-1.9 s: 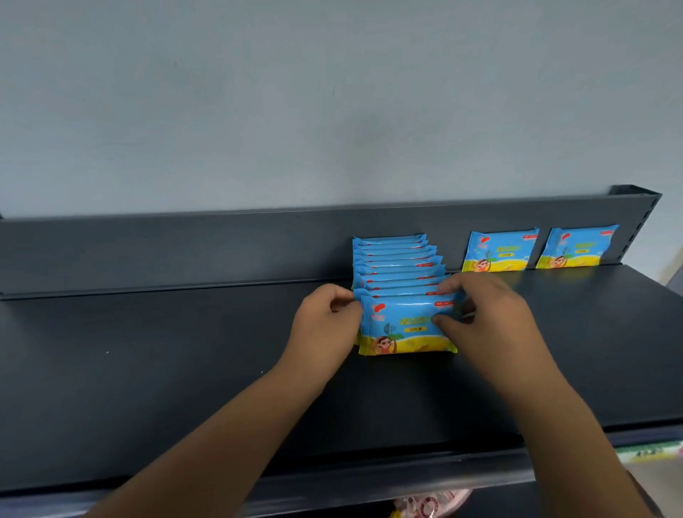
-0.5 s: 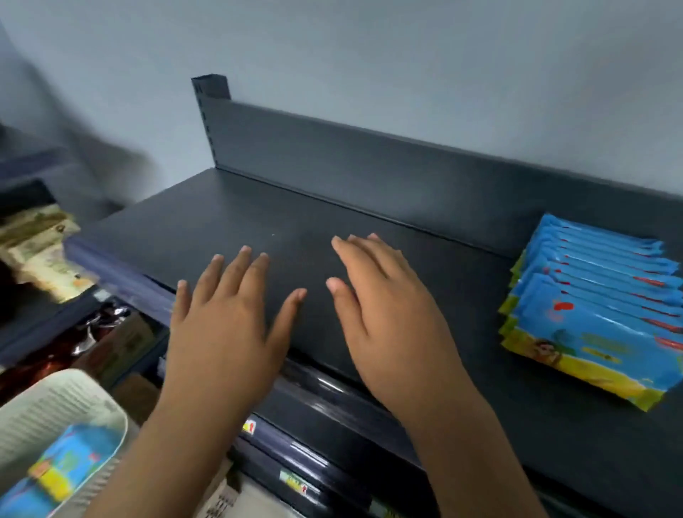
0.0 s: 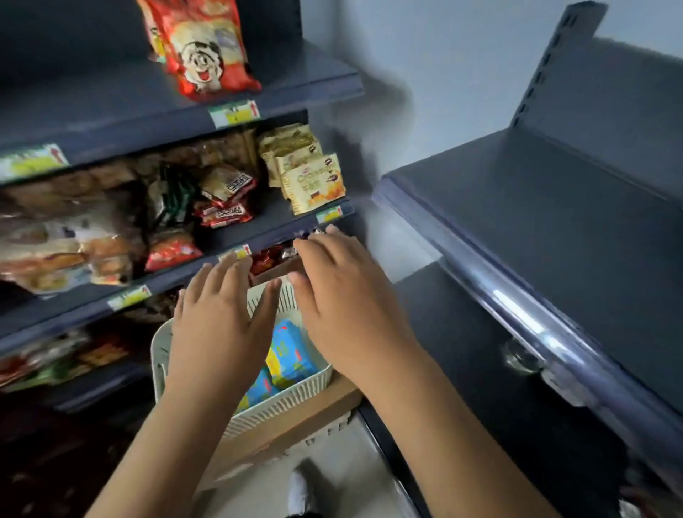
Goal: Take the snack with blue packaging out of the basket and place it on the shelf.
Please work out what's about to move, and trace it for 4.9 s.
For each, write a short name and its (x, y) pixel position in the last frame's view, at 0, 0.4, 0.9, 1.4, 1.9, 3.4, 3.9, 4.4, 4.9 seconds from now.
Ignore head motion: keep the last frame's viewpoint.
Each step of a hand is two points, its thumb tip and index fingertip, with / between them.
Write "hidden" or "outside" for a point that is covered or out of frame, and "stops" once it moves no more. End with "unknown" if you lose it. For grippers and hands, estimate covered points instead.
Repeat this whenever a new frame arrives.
blue and yellow snack pack: hidden hidden (209, 385) (205, 367) (227, 303) hidden hidden hidden hidden
blue and yellow snack pack: (288, 352) (288, 352) (279, 350) (268, 345) (280, 252) hidden hidden hidden hidden
left hand: (275, 282)/(248, 264) (226, 359)/(219, 346) (210, 387)/(203, 359) (208, 362)/(202, 349) (215, 302)/(204, 284) unknown
right hand: (299, 269)/(304, 249) (256, 334)/(265, 334) (281, 362)/(297, 340) (279, 334)/(276, 324) (317, 264)/(302, 236) unknown

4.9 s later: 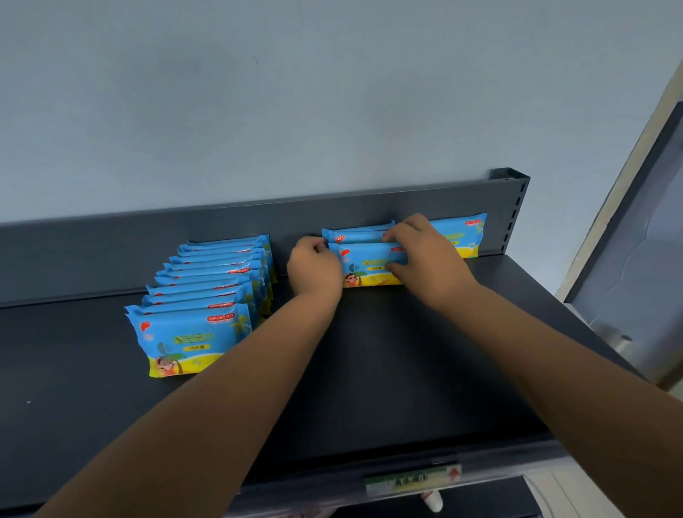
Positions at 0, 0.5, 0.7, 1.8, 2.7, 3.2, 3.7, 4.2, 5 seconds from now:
left hand: (315, 245)/(326, 243) (346, 263)/(337, 253) (337, 264)/(327, 253) (350, 228)/(325, 204) outside unknown
right hand: (390, 268)/(387, 241) (379, 263)/(394, 252) (370, 263)/(386, 250) (366, 220)/(374, 188) outside unknown

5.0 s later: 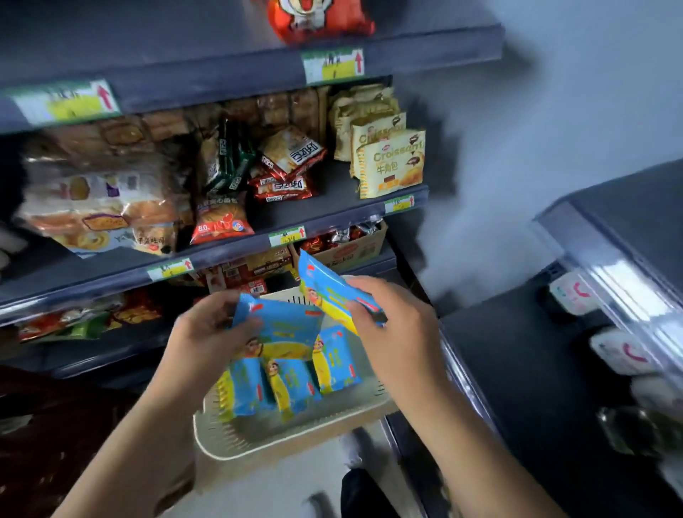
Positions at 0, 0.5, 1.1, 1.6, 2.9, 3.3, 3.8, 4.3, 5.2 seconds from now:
blue and yellow snack pack: (277, 327) (468, 407) hidden hidden hidden hidden hidden hidden hidden
blue and yellow snack pack: (336, 294) (630, 390) hidden hidden hidden hidden hidden hidden hidden
left hand: (258, 323)/(259, 308) (411, 356)/(410, 329) unknown
right hand: (357, 305)/(350, 281) outside unknown

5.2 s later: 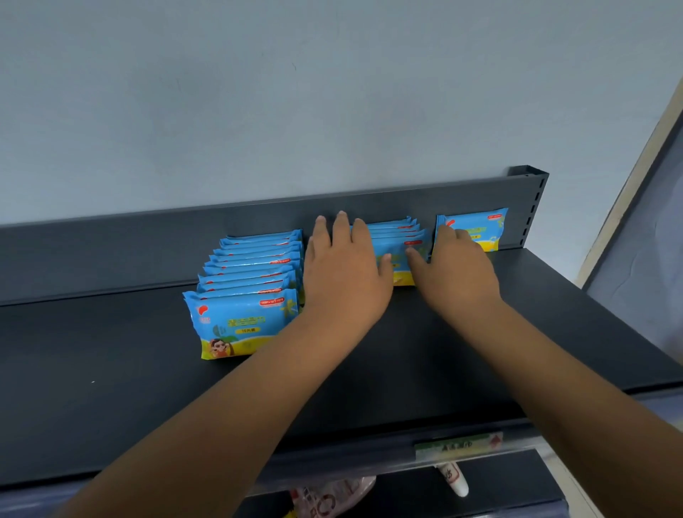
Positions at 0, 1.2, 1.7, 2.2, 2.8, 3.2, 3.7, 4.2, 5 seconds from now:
left hand: (386, 252)/(355, 215) outside outside outside outside outside unknown
right hand: (410, 249)/(437, 247) outside outside outside outside outside outside outside outside

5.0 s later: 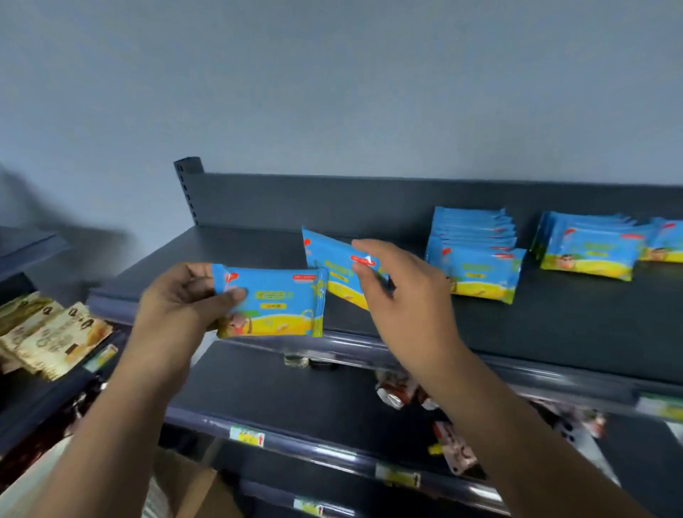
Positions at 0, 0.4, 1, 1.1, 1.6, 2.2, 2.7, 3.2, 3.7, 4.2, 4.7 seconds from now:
blue and yellow snack pack: (271, 302) (468, 269) (626, 290) (618, 281) (590, 264) (595, 237) hidden hidden hidden hidden hidden
blue and yellow snack pack: (341, 268) (534, 237) (679, 208) (678, 206) (667, 234) (599, 259) stops
left hand: (240, 293)/(230, 281) (436, 262)/(423, 252) (600, 280)/(588, 270) (593, 269)/(584, 260) (564, 248)/(565, 239) (557, 253)/(551, 240) (574, 260)/(549, 237) (620, 237)/(591, 203) (468, 230)/(418, 211) (89, 373)/(61, 357) outside
right hand: (363, 264)/(362, 243) (557, 237)/(550, 216) outside outside outside (621, 265)/(634, 242) (619, 267)/(648, 229) (633, 237)/(636, 214) (483, 222)/(477, 194) (99, 357)/(117, 319) outside

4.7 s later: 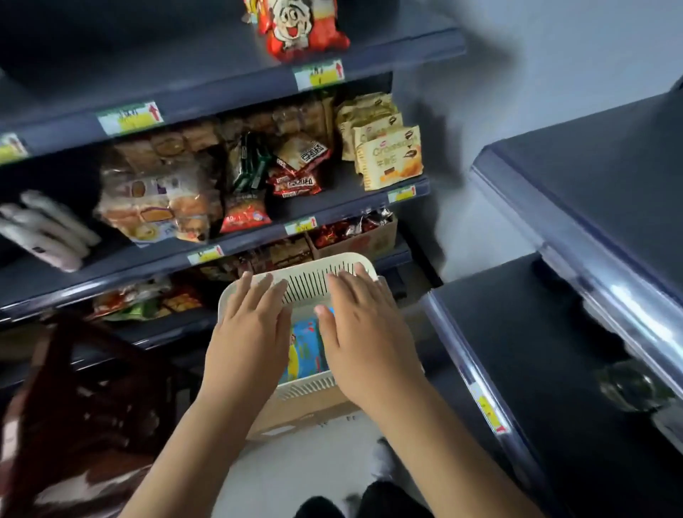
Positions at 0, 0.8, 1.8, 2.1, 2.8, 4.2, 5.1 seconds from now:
blue and yellow snack pack: hidden (272, 334) (234, 223) (252, 189) hidden hidden hidden
blue and yellow snack pack: hidden (335, 324) (329, 206) (373, 181) hidden hidden hidden
left hand: (283, 308)/(281, 284) (287, 341)/(242, 324) (218, 239)/(212, 237) (238, 206)/(227, 201) unknown
right hand: (322, 300)/(331, 270) (338, 340)/(355, 315) (351, 224)/(356, 201) (425, 199)/(424, 155) unknown

